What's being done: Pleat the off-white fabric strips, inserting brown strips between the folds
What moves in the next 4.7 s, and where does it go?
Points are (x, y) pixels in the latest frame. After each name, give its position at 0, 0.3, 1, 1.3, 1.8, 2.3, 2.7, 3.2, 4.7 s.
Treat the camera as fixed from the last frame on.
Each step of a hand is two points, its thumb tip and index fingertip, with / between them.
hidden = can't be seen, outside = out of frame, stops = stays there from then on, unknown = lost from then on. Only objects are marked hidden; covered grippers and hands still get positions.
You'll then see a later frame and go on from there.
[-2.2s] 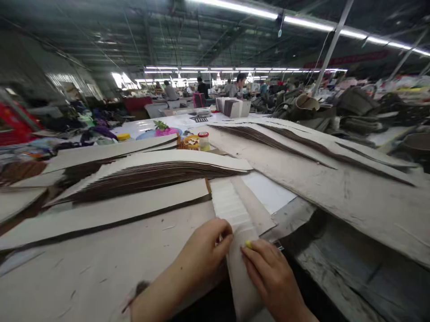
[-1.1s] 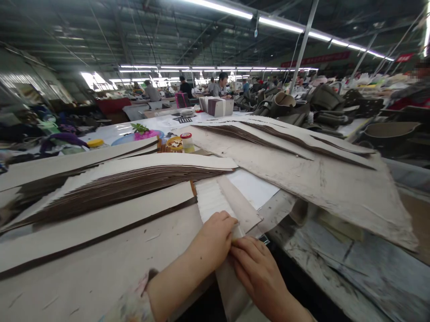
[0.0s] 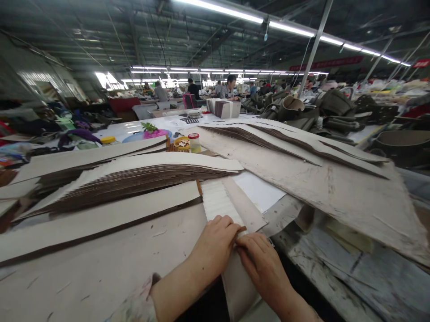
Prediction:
fanned stack of off-white fabric strips: (232, 250) (231, 249) (231, 250) (228, 248) (225, 249) (222, 245) (225, 247) (229, 243) (233, 246)
left hand: (235, 237)/(243, 234) (233, 244)/(230, 235) (229, 241)/(225, 243) (224, 250)/(222, 238) (223, 252)/(217, 242) (201, 247)/(210, 240) (207, 233)/(206, 238) (214, 232)/(214, 236) (236, 229)/(240, 232)
right hand: (244, 250)/(236, 247) (244, 246)/(238, 238) (235, 242)/(226, 237) (236, 243)/(227, 239) (237, 246)/(215, 242) (224, 257)/(217, 241) (224, 258)/(219, 240) (226, 255)/(220, 239) (230, 254)/(225, 247)

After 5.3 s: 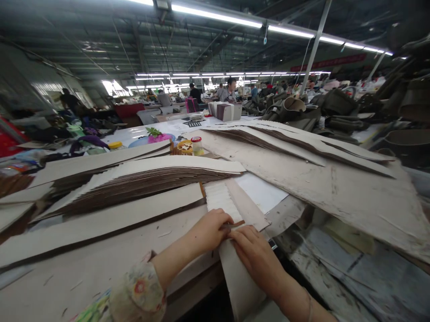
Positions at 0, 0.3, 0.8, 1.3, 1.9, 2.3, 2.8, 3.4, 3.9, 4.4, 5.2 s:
left hand: (227, 230)/(233, 228) (220, 235)/(223, 230) (222, 235)/(224, 237) (214, 239)/(219, 237) (201, 246)/(213, 239) (208, 227)/(209, 227) (214, 225)/(209, 228) (212, 224)/(212, 228) (224, 216)/(221, 217) (231, 221)/(237, 216) (235, 221)/(237, 227)
right hand: (236, 243)/(227, 240) (235, 239)/(228, 221) (232, 241)/(225, 234) (231, 241)/(225, 236) (227, 243)/(217, 235) (228, 244)/(218, 234) (228, 242)/(219, 234) (229, 243)/(219, 235) (230, 243)/(220, 233) (230, 244)/(221, 236) (232, 243)/(225, 237)

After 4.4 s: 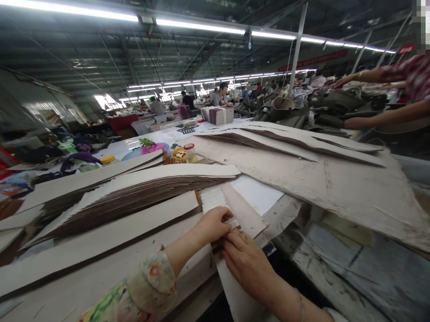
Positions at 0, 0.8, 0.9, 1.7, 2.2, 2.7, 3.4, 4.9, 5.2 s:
left hand: (227, 227)/(233, 221) (231, 227)/(234, 233) (232, 230)/(234, 235) (214, 238)/(219, 230) (215, 238)/(218, 237) (210, 243)/(212, 236) (200, 253)/(212, 241) (223, 224)/(230, 207) (222, 224)/(231, 216)
right hand: (227, 251)/(217, 244) (228, 250)/(221, 245) (231, 248)/(225, 245) (227, 235)/(219, 224) (223, 238)/(220, 235) (221, 238)/(212, 234) (219, 239)/(217, 240) (224, 241)/(219, 240) (225, 241)/(218, 238)

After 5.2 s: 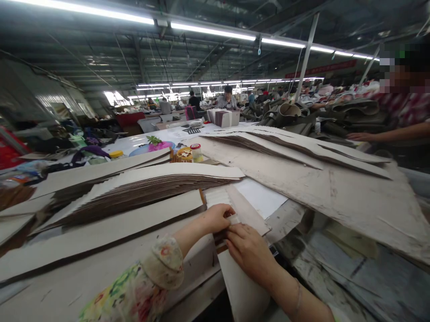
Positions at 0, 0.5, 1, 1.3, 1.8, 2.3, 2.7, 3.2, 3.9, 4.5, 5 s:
fanned stack of off-white fabric strips: (232, 248) (232, 248) (231, 247) (232, 248) (233, 248) (232, 249) (231, 248) (231, 249) (235, 248) (236, 253) (231, 259)
left hand: (226, 224)/(235, 217) (229, 223)/(238, 222) (231, 228)/(236, 233) (223, 227)/(228, 224) (218, 231)/(222, 226) (214, 233)/(217, 228) (213, 235)/(217, 231) (201, 243)/(214, 232) (219, 243)/(226, 232) (221, 251)/(229, 239) (222, 256)/(230, 245)
right hand: (229, 241)/(223, 237) (230, 240)/(224, 236) (234, 238)/(228, 238) (231, 232)/(227, 230) (226, 231)/(223, 224) (225, 232)/(222, 228) (223, 233)/(216, 231) (224, 231)/(224, 233) (241, 211)/(238, 209) (238, 220)/(236, 217) (229, 246)/(220, 235)

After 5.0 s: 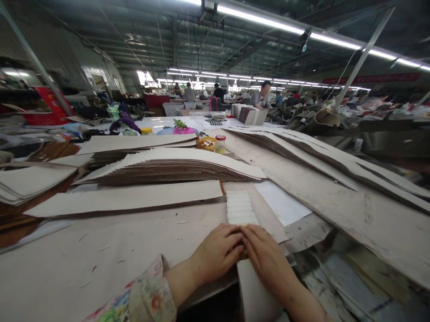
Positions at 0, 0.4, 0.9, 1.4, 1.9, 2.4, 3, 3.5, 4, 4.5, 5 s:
left hand: (241, 248)/(250, 240) (222, 220)/(227, 219) (231, 221)/(228, 223) (244, 225)/(241, 223) (245, 225)/(255, 212) (247, 225)/(252, 220) (249, 224)/(257, 225) (250, 225)/(260, 228) (249, 228)/(257, 228) (242, 229)/(246, 225) (240, 230)/(242, 229)
right hand: (250, 241)/(240, 228) (249, 241)/(241, 230) (249, 240)/(240, 231) (250, 239)/(241, 230) (250, 243)/(241, 235) (251, 243)/(242, 237) (250, 243)/(243, 236) (251, 242)/(244, 237) (251, 238)/(247, 240) (248, 233)/(247, 219) (246, 233)/(244, 226)

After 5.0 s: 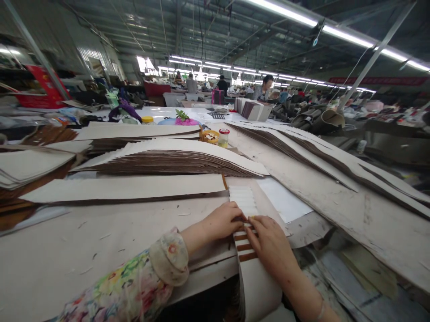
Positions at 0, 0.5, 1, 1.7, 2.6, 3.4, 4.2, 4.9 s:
left hand: (243, 225)/(245, 223) (235, 226)/(239, 221) (228, 229)/(238, 224) (227, 207)/(224, 213) (248, 212)/(257, 201) (252, 211)/(257, 214) (243, 216)/(245, 210) (239, 217)/(238, 211)
right hand: (249, 227)/(247, 220) (248, 227)/(238, 219) (246, 228)/(241, 223) (246, 229)/(240, 226) (248, 229)/(243, 229) (249, 228)/(245, 229) (249, 223)/(250, 206) (247, 220)/(242, 205)

